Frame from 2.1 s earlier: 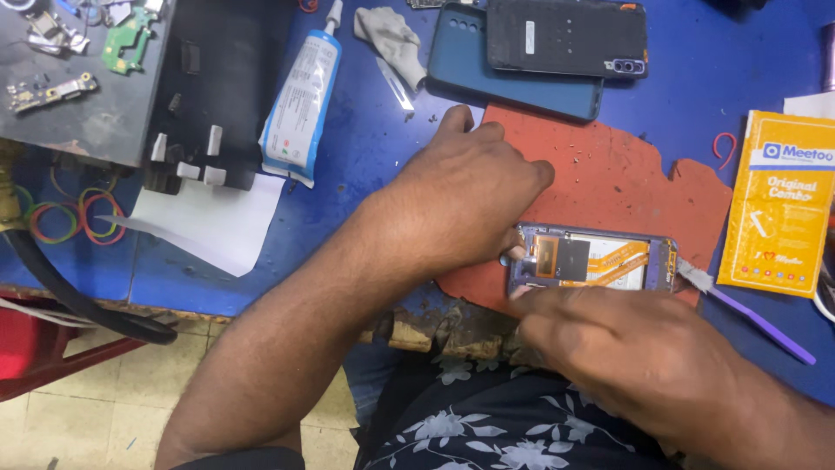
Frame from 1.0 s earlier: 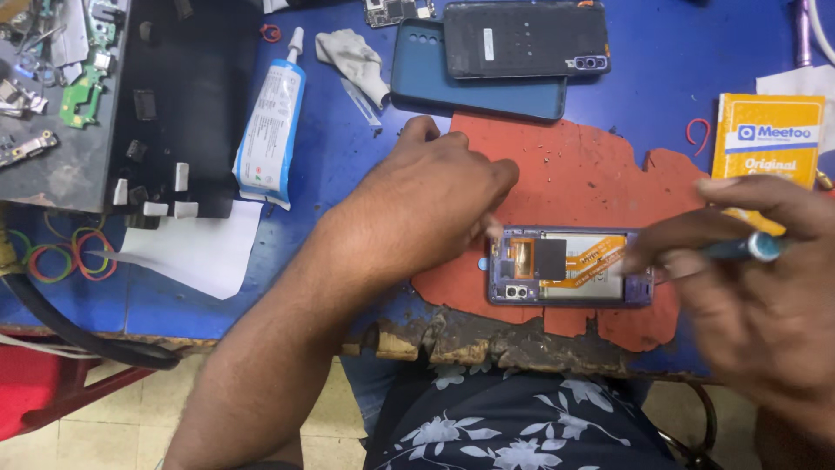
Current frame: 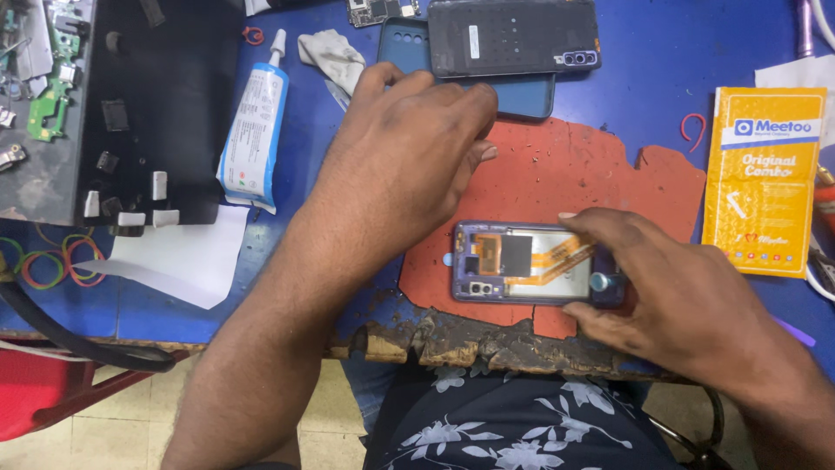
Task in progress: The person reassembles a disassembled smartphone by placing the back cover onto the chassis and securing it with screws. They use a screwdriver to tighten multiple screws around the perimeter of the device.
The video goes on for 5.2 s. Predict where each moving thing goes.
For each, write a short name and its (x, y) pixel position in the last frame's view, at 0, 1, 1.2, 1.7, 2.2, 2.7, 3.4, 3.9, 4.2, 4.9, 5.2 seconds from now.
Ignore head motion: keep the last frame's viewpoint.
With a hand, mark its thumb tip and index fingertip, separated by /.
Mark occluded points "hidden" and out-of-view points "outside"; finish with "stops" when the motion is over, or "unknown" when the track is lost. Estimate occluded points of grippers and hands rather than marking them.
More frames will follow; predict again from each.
teal precision screwdriver: (600, 281) (643, 151) (633, 156) (671, 153) (704, 172) (682, 205) (678, 197) (709, 211) (674, 245) (666, 239) (668, 234)
open smartphone chassis with orange flex cables: (538, 265) (524, 269) (524, 269) (524, 269) (524, 269) (524, 269) (524, 269) (524, 269) (550, 269) (560, 274) (568, 270)
left hand: (480, 146)/(473, 130) (493, 150)/(521, 130) (505, 159)/(527, 138) (540, 197)/(550, 164) (561, 197)/(554, 181) (561, 199)/(551, 185) (556, 212)/(552, 199) (551, 249)/(555, 206) (547, 284)/(563, 234) (547, 279)/(599, 223) (556, 287)/(596, 224)
right hand: (573, 314)/(582, 219) (627, 155)/(674, 122) (619, 166)/(668, 118) (668, 158)/(728, 109) (688, 173)/(757, 141) (660, 201)/(748, 176) (648, 208)/(728, 179) (681, 218)/(773, 184) (651, 249)/(703, 236) (643, 246)/(673, 227) (642, 253)/(650, 220)

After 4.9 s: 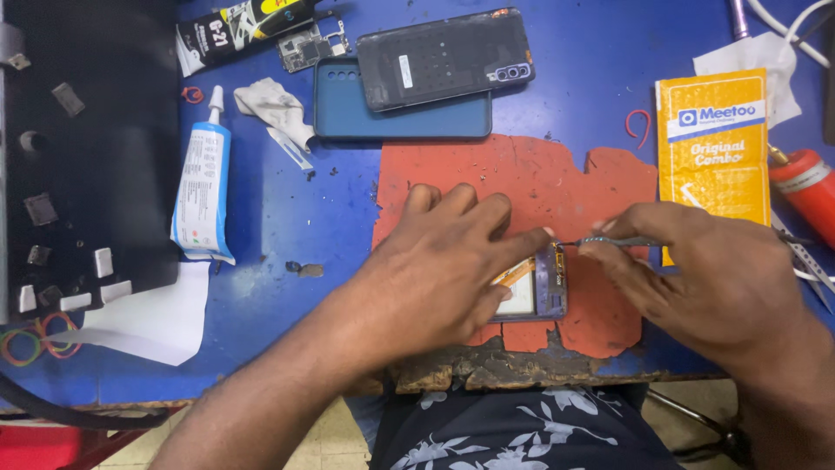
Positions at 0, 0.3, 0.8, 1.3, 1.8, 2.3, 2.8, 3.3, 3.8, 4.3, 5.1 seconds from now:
teal precision screwdriver: (618, 242) (612, 240) (579, 247) (607, 230) (645, 208) (569, 149) (613, 187) (606, 217) (610, 226) (614, 273) (567, 287)
open smartphone chassis with orange flex cables: (519, 287) (525, 283) (526, 282) (524, 282) (485, 283) (485, 283) (485, 283) (485, 283) (485, 283) (503, 278) (506, 278)
left hand: (498, 299)/(542, 237) (509, 305)/(540, 237) (516, 317)/(534, 242) (517, 313)/(541, 241) (509, 294)/(531, 223) (442, 167)/(446, 156) (487, 220)/(483, 191) (501, 235)/(493, 218) (504, 235)/(496, 221) (503, 293)/(514, 231) (503, 290)/(502, 244)
right hand: (597, 251)/(623, 230) (589, 262)/(593, 227) (593, 276)/(589, 246) (593, 278)/(570, 239) (606, 215)/(639, 168) (551, 163)/(591, 129) (592, 197)/(654, 160) (584, 220)/(646, 190) (585, 228)/(651, 199) (595, 283)/(629, 255) (590, 320)/(597, 301)

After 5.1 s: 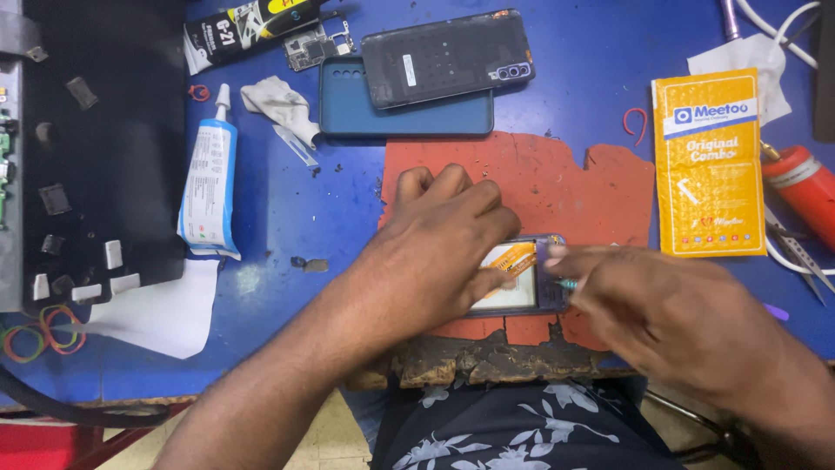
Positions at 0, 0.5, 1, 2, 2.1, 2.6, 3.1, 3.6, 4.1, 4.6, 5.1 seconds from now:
teal precision screwdriver: (570, 283) (563, 286) (583, 279) (636, 259) (637, 260) (621, 268) (620, 259) (624, 268) (611, 269) (607, 268) (605, 255)
open smartphone chassis with orange flex cables: (509, 275) (491, 279) stops
left hand: (507, 286)/(506, 241) (451, 170)/(455, 159) (468, 172)/(465, 161) (526, 228)/(527, 168) (526, 229)/(527, 167) (527, 231)/(526, 165) (527, 232)/(534, 169) (521, 208)/(521, 134) (487, 167)/(483, 120) (467, 165)/(474, 151) (464, 171)/(467, 160)
right hand: (593, 316)/(600, 296) (582, 323)/(585, 301) (580, 339)/(584, 306) (611, 268)/(669, 253) (610, 269)/(668, 257) (600, 277)/(654, 283) (595, 268)/(637, 253) (606, 275)/(642, 257) (600, 281)/(632, 265) (580, 288)/(593, 266) (586, 285)/(592, 261)

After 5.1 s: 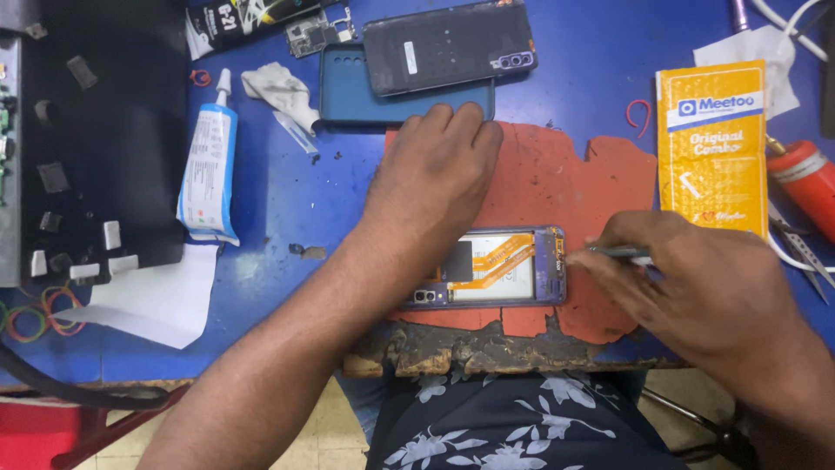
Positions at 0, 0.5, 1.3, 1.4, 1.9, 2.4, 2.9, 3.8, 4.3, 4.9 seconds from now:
teal precision screwdriver: (616, 252) (613, 256) (652, 256) (644, 259) (645, 285) (594, 323) (567, 315) (560, 305) (557, 307) (687, 271)
open smartphone chassis with orange flex cables: (485, 268) (485, 268) (485, 268) (485, 268) (485, 268) (511, 271) (485, 269) stops
left hand: (475, 165)/(479, 154) (507, 205)/(517, 178) (534, 230)/(542, 182) (534, 229)/(542, 183) (531, 259)/(564, 166) (511, 279)/(537, 203) (467, 169)/(477, 152) (481, 159)/(477, 152) (527, 193)/(491, 183) (526, 205)/(530, 206)
right hand: (596, 282)/(602, 258) (587, 272)/(606, 243) (621, 256)/(704, 235) (612, 258)/(682, 237) (622, 292)/(670, 272) (589, 348)/(615, 336) (583, 350)/(601, 326) (571, 340)/(580, 312) (560, 340)/(575, 304) (637, 274)/(679, 250)

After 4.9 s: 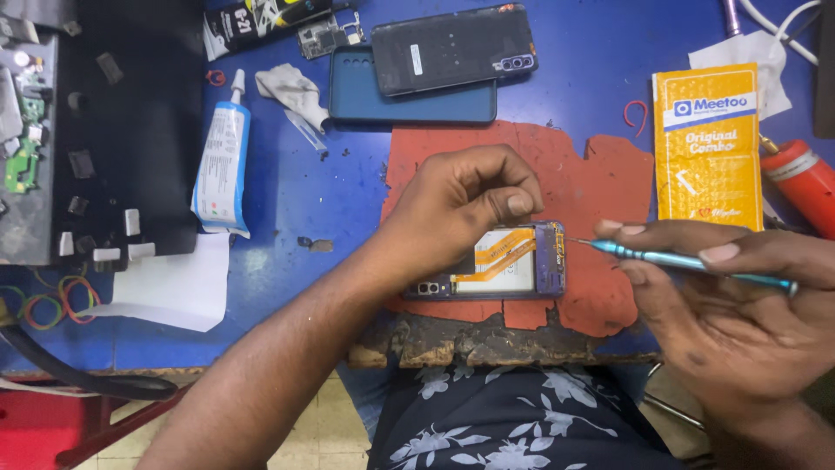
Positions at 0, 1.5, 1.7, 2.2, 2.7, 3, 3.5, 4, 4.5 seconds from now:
teal precision screwdriver: (681, 261) (624, 248) (639, 240) (610, 257) (595, 252) (584, 256) (551, 258) (591, 249) (634, 238)
left hand: (526, 201)/(530, 202) (535, 209)/(527, 207) (537, 215)/(528, 213) (478, 129)/(481, 132) (468, 141)/(465, 131) (474, 168)/(475, 164) (479, 179)/(480, 169) (473, 154)/(466, 141) (527, 212)/(530, 165)
right hand: (634, 266)/(673, 240) (591, 249)/(649, 254) (611, 241)/(671, 213) (591, 270)/(619, 245) (578, 269)/(602, 250) (559, 267)/(560, 240) (551, 273)/(542, 237) (576, 285)/(566, 258) (613, 246)/(646, 203)

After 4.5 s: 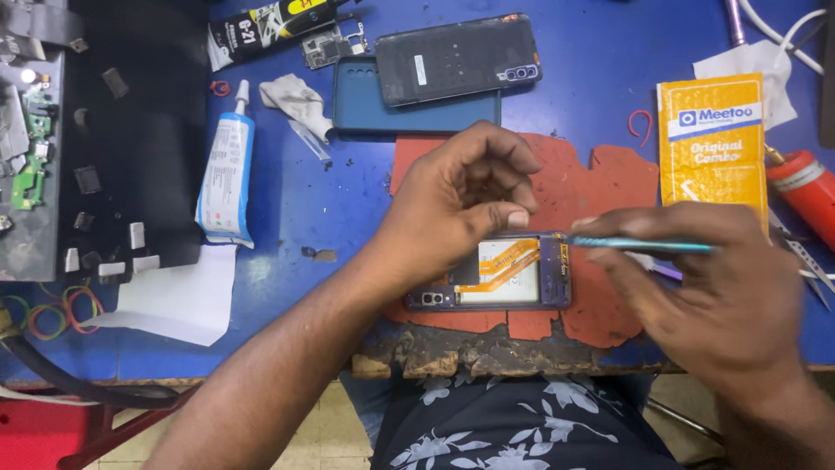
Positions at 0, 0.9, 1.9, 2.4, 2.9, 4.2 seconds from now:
teal precision screwdriver: (633, 244) (609, 247) (594, 286) (580, 282) hidden (578, 279)
left hand: (527, 217)/(529, 170) (537, 237)/(545, 159) (489, 161)/(490, 128) (484, 166)/(486, 164) (487, 174)/(486, 162) (519, 221)/(522, 187)
right hand: (611, 252)/(645, 209) (600, 255)/(656, 241) (598, 306)/(607, 284) (590, 303)/(599, 281) (582, 311)/(581, 280) (591, 310)/(607, 276)

